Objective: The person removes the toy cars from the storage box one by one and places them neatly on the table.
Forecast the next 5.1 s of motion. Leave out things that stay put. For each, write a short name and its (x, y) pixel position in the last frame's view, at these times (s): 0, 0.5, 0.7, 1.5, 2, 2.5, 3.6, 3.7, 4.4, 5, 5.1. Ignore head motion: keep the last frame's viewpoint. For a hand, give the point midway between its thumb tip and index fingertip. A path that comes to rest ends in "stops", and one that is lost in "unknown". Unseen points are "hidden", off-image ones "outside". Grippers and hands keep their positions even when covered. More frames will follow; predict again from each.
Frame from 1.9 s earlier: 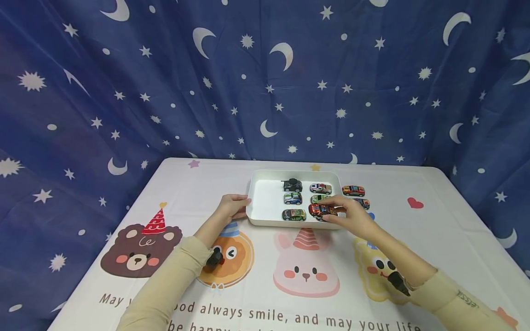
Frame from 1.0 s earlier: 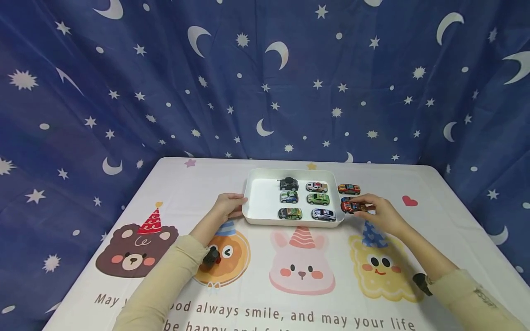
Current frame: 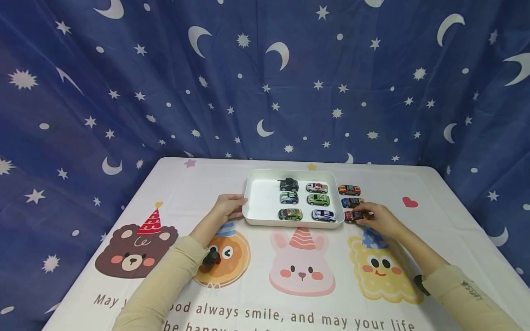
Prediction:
right hand: (354, 215) (354, 218) (353, 219) (352, 209) (345, 197) (333, 184) (298, 176) (295, 176) (288, 179) (287, 184) (286, 184)

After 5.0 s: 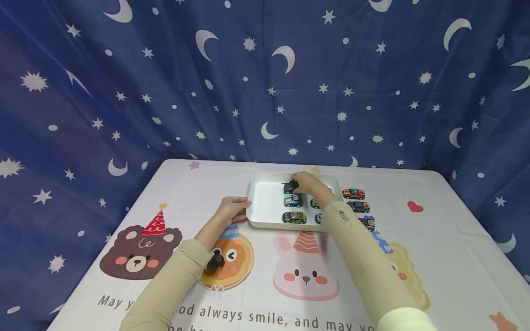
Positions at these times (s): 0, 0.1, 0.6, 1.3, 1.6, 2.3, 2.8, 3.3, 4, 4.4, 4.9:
black toy car: (291, 187) (291, 186) (291, 187) (296, 185) (301, 184) (305, 184) (313, 186) (329, 189) (352, 190) (368, 193) (375, 195)
right hand: (291, 186) (290, 187) (290, 187) (295, 187) (299, 186) (303, 187) (311, 187) (327, 190) (351, 191) (367, 194) (374, 196)

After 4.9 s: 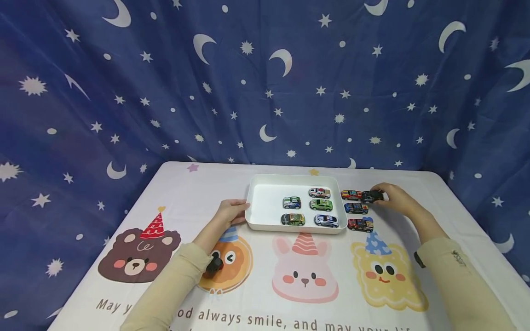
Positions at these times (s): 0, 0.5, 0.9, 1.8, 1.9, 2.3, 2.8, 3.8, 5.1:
right hand: (372, 197) (377, 196) (377, 197) (379, 195) (379, 194) (375, 192) (366, 186) (336, 185) (294, 190)

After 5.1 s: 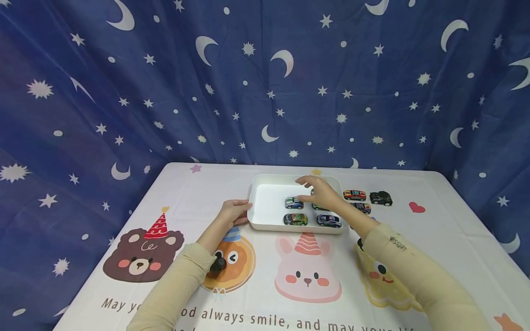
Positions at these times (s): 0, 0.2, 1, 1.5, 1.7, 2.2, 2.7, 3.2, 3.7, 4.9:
white, green and blue toy car: (294, 203) (294, 203) (294, 202) (294, 201) (294, 201) (294, 202) (295, 200) (295, 199) (298, 199) (325, 200)
right hand: (296, 190) (293, 194) (292, 200) (293, 203) (293, 203) (293, 203) (293, 202) (293, 200) (297, 201) (324, 200)

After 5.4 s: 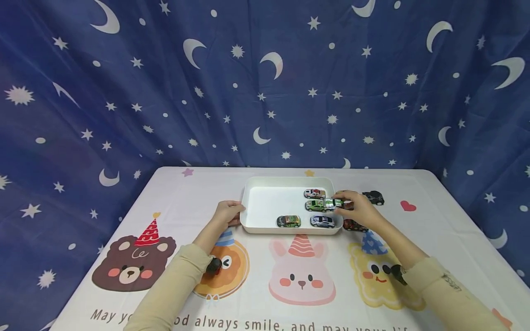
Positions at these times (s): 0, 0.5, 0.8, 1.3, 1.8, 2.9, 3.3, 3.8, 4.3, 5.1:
white, green and blue toy car: (334, 203) (350, 208) (360, 209) (374, 210) stops
right hand: (333, 204) (350, 207) (358, 208) (373, 210) (375, 210) (379, 209) (371, 201) (351, 197) (331, 200) (305, 205)

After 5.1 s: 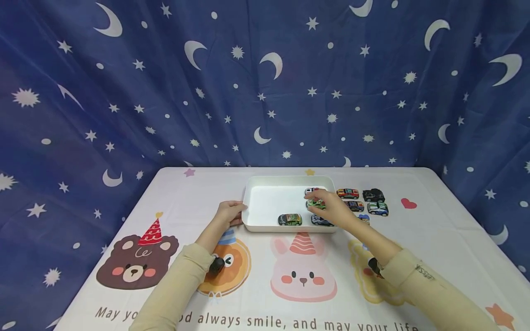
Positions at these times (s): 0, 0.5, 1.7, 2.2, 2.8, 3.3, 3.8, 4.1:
green, gray and orange toy car: (290, 220) (290, 220) (289, 219) (290, 215) (293, 213) (298, 211) (308, 210) (315, 212)
right hand: (306, 204) (294, 212) (287, 220) (288, 217) (291, 215) (295, 212) (306, 210) (312, 212)

